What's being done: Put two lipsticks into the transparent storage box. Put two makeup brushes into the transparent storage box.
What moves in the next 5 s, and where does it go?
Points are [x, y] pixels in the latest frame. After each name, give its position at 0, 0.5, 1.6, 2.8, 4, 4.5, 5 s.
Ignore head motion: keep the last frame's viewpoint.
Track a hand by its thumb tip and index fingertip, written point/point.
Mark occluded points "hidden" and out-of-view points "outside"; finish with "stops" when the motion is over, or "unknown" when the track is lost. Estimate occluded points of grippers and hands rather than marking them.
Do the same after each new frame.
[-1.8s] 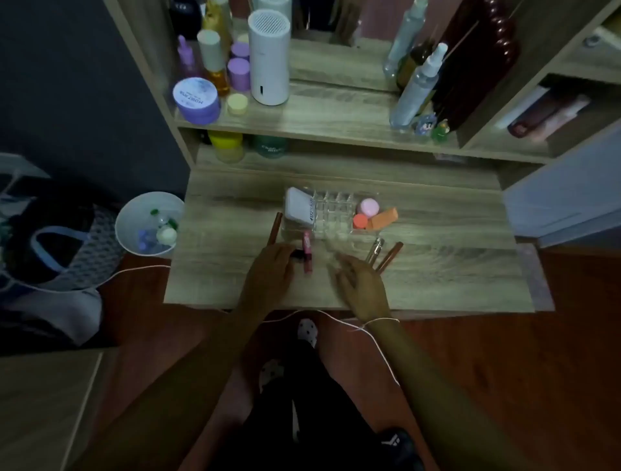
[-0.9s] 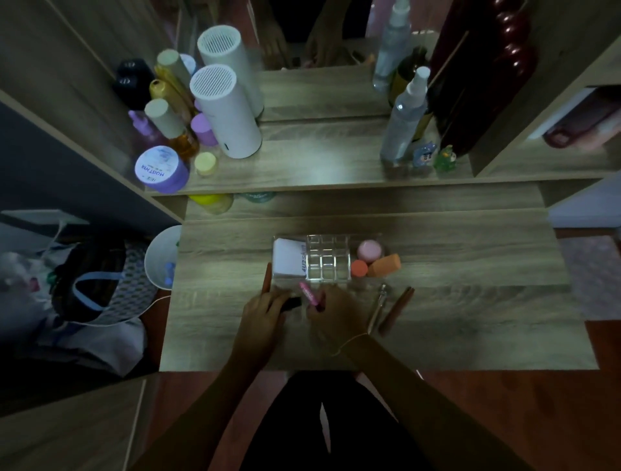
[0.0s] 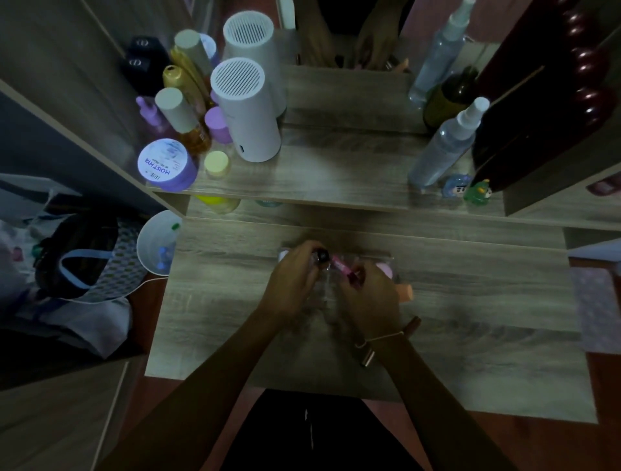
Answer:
pink lipstick: [345, 270] [344, 264] [341, 257] stops
silver makeup brush: [369, 356] [369, 356] [369, 356] [379, 335] [311, 270] [313, 266] [319, 269]
brown makeup brush: [409, 328] [409, 328] [409, 328] [407, 330] [354, 288] [354, 275] [366, 258]
left hand: [319, 263]/[324, 249] [320, 262]/[327, 247] [319, 265]/[320, 243] [370, 345]/[371, 326] [321, 278]/[311, 243] [316, 273]/[311, 242] [323, 278]/[319, 250]
right hand: [341, 274]/[349, 274] [335, 268]/[340, 258] [336, 262]/[343, 252] [400, 337]/[412, 341] [343, 302]/[351, 271] [348, 277]/[357, 249] [359, 258]/[375, 234]

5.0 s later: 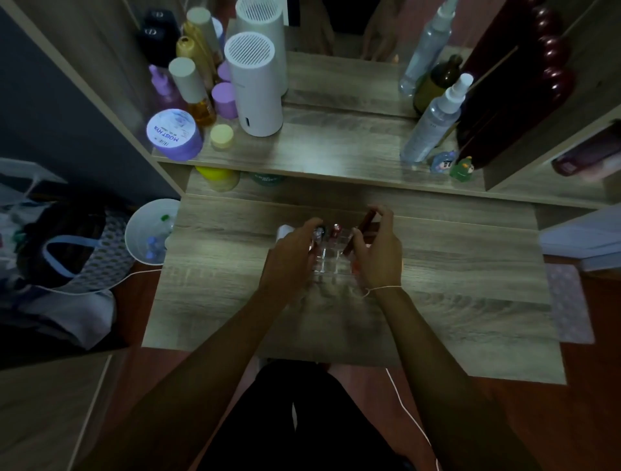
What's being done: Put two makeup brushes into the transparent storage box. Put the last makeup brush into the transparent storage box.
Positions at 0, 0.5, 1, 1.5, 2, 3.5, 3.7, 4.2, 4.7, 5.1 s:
brown makeup brush: [263, 276] [263, 276] [263, 276] [263, 276] [272, 264] [297, 297] [318, 301] [349, 268] [337, 247] [336, 248]
left hand: [320, 249]/[317, 222] [323, 247]/[316, 224] [322, 250]/[315, 235] [322, 252]/[311, 235] [282, 266]/[274, 253] [223, 307]/[218, 282] [257, 302]/[258, 279] [300, 310]/[306, 277] stops
right hand: [354, 230]/[370, 206] [353, 227]/[364, 210] [347, 238]/[353, 230] [348, 244]/[350, 233] [352, 253]/[361, 247] [283, 313]/[298, 310] [306, 315]/[319, 313] [337, 274]/[348, 276] [331, 256]/[337, 252] [329, 256]/[335, 253]

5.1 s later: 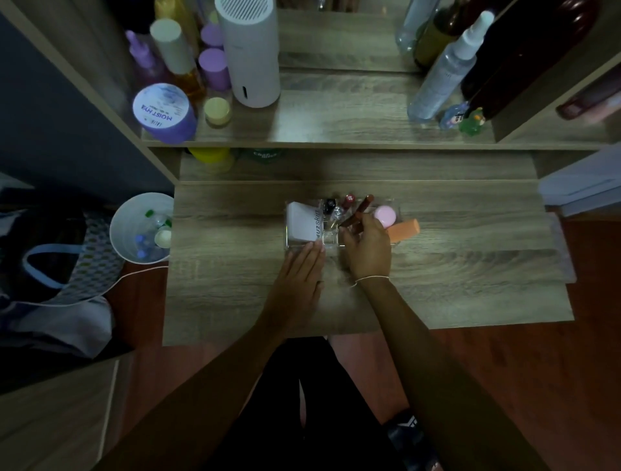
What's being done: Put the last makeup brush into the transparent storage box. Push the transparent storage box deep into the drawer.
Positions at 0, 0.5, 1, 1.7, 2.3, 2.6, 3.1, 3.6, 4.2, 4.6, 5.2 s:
transparent storage box: [340, 226] [340, 226] [340, 226] [340, 226] [340, 226] [340, 226] [340, 226] [340, 226] [352, 225] [385, 224] [448, 226]
black lipstick: [330, 206] [330, 206] [330, 206] [330, 206] [330, 206] [330, 206] [330, 206] [330, 206] [338, 205] [374, 203] [443, 205]
pink lipstick: [348, 201] [348, 201] [348, 201] [348, 201] [348, 201] [348, 201] [348, 201] [348, 201] [357, 200] [396, 201] [467, 204]
silver makeup brush: [336, 215] [336, 215] [336, 215] [336, 215] [336, 215] [336, 215] [336, 215] [336, 215] [345, 214] [382, 213] [454, 215]
brown makeup brush: [364, 204] [364, 204] [364, 204] [364, 204] [364, 204] [364, 204] [364, 204] [364, 204] [374, 203] [409, 205] [477, 209]
brown makeup brush: [350, 219] [350, 217] [348, 215] [348, 215] [348, 215] [348, 215] [348, 215] [348, 215] [358, 216] [398, 215] [474, 217]
left hand: [321, 283]/[322, 250] [321, 282]/[321, 251] [323, 281]/[323, 251] [340, 244]/[334, 207] [338, 244]/[323, 202] [325, 243]/[312, 198] [304, 259]/[272, 221] [308, 266]/[281, 233] [318, 268]/[293, 230] [349, 267]/[330, 226] [414, 263]/[393, 224]
right hand: [344, 229]/[349, 225] [347, 227]/[352, 219] [351, 233]/[360, 227] [353, 220]/[357, 199] [360, 213]/[366, 193] [374, 226]/[382, 193] [379, 262]/[405, 245] [370, 249]/[398, 231] [381, 246]/[400, 233] [414, 248]/[434, 236] [469, 259]/[506, 249]

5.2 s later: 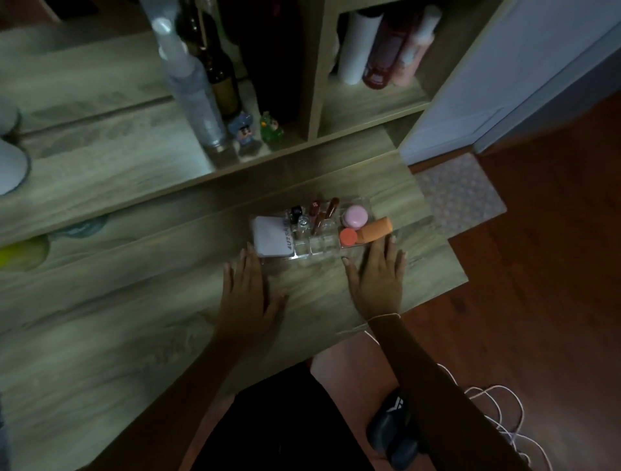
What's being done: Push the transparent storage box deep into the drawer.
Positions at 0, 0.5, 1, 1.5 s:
transparent storage box: [313, 233] [346, 209] [351, 194] [350, 194]
black lipstick: [296, 215] [328, 194] [331, 179] [331, 180]
pink lipstick: [314, 209] [347, 184] [350, 170] [349, 169]
silver makeup brush: [303, 225] [337, 202] [342, 186] [342, 186]
brown makeup brush: [331, 208] [361, 183] [364, 167] [365, 166]
brown makeup brush: [318, 223] [352, 198] [355, 182] [355, 183]
left hand: [285, 288]/[256, 252] [321, 265]/[289, 233] [329, 252]/[295, 223] [329, 252]/[295, 221]
right hand: [347, 258]/[381, 235] [376, 229]/[404, 207] [379, 212]/[406, 190] [381, 212]/[407, 191]

